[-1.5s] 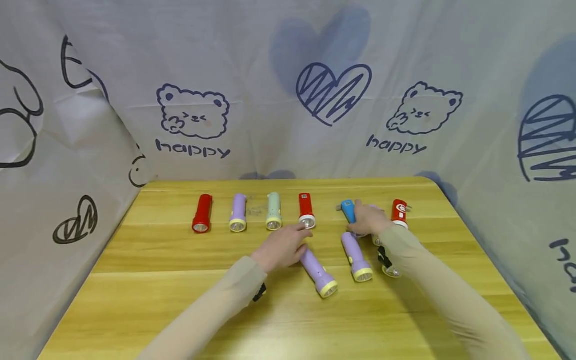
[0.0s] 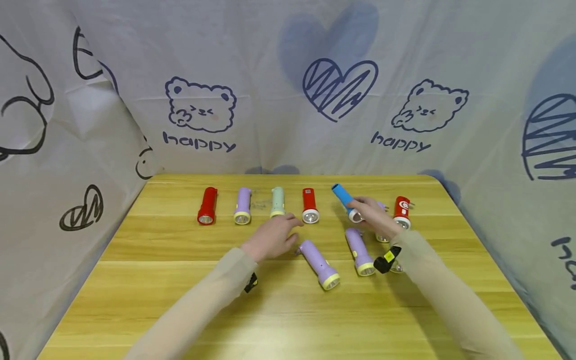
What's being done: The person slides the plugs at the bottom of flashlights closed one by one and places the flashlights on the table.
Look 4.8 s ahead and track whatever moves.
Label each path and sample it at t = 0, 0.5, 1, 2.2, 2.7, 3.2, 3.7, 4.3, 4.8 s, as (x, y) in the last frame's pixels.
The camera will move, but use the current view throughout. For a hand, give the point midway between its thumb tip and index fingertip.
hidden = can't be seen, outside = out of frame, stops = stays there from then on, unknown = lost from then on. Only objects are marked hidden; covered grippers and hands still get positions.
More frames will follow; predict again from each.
blue flashlight: (347, 202) (337, 203) (331, 210) (319, 218) stops
left hand: (298, 228) (295, 220) (294, 212) (298, 202) (301, 206) stops
right hand: (344, 200) (332, 204) (323, 207) (312, 216) stops

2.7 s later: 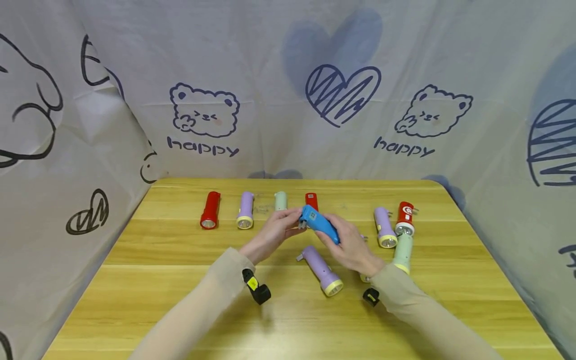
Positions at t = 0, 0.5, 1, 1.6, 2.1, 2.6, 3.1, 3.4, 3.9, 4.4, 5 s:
blue flashlight: (322, 225) (321, 225) (321, 224) (321, 225) (322, 225) (320, 228) (319, 227) (322, 227) (322, 231) (322, 235) (320, 243)
right hand: (314, 222) (312, 222) (312, 221) (312, 223) (313, 224) (310, 226) (312, 226) (313, 227) (315, 229) (314, 234) (311, 244)

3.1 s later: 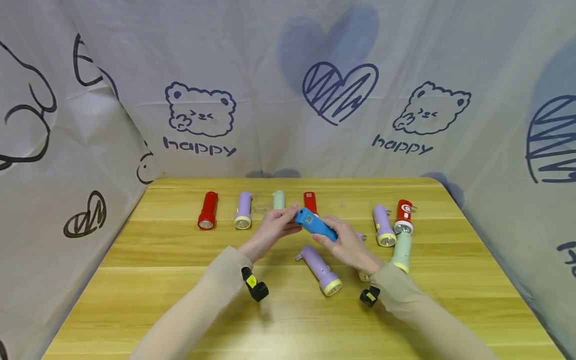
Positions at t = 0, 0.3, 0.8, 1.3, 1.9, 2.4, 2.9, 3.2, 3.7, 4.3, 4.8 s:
blue flashlight: (318, 226) (320, 227) (321, 230) (320, 234) (319, 243) (317, 239) (317, 241) (316, 241) (318, 230) (329, 216) (341, 201)
left hand: (299, 210) (301, 210) (304, 214) (302, 217) (302, 220) (300, 216) (300, 215) (298, 213) (296, 213) (300, 221) (301, 225)
right hand: (310, 225) (312, 226) (313, 228) (312, 233) (309, 243) (312, 241) (314, 241) (313, 239) (314, 232) (324, 217) (334, 202)

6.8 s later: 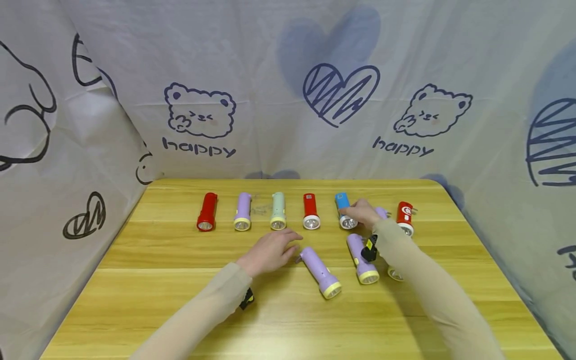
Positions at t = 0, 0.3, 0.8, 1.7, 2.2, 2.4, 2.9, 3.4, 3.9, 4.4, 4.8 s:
right hand: (338, 213) (338, 213) (343, 213) (343, 213) (345, 211) (347, 206) (353, 204) (351, 221) (352, 247) stops

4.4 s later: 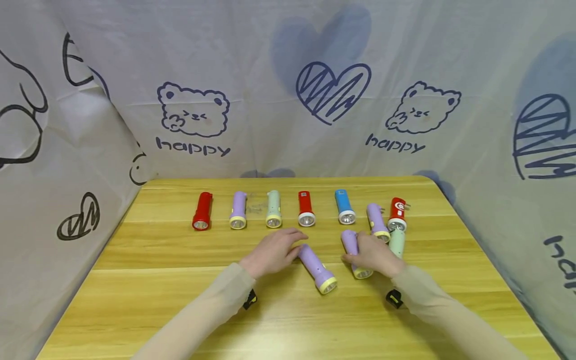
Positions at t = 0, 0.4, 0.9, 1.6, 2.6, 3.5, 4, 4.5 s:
purple flashlight with yellow rim: (356, 255) (356, 255) (354, 251) (346, 243) (338, 240) (329, 235) (328, 234) (325, 232)
right hand: (345, 249) (345, 246) (345, 242) (335, 236) (326, 232) (319, 231) stops

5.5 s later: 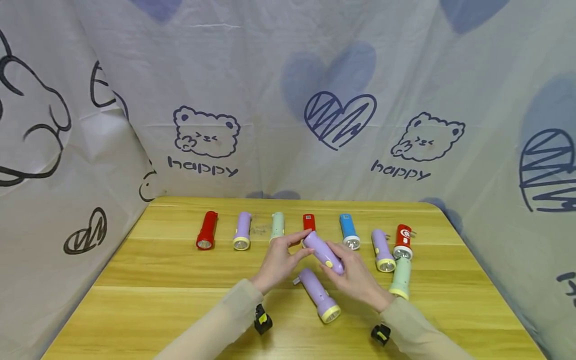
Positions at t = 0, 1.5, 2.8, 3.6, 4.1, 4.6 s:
purple flashlight with yellow rim: (325, 254) (322, 254) (322, 258) (322, 268) (326, 272) (337, 266)
left hand: (310, 237) (307, 236) (304, 238) (307, 246) (309, 248) (308, 243)
right hand: (318, 250) (316, 250) (317, 252) (316, 258) (316, 263) (327, 257)

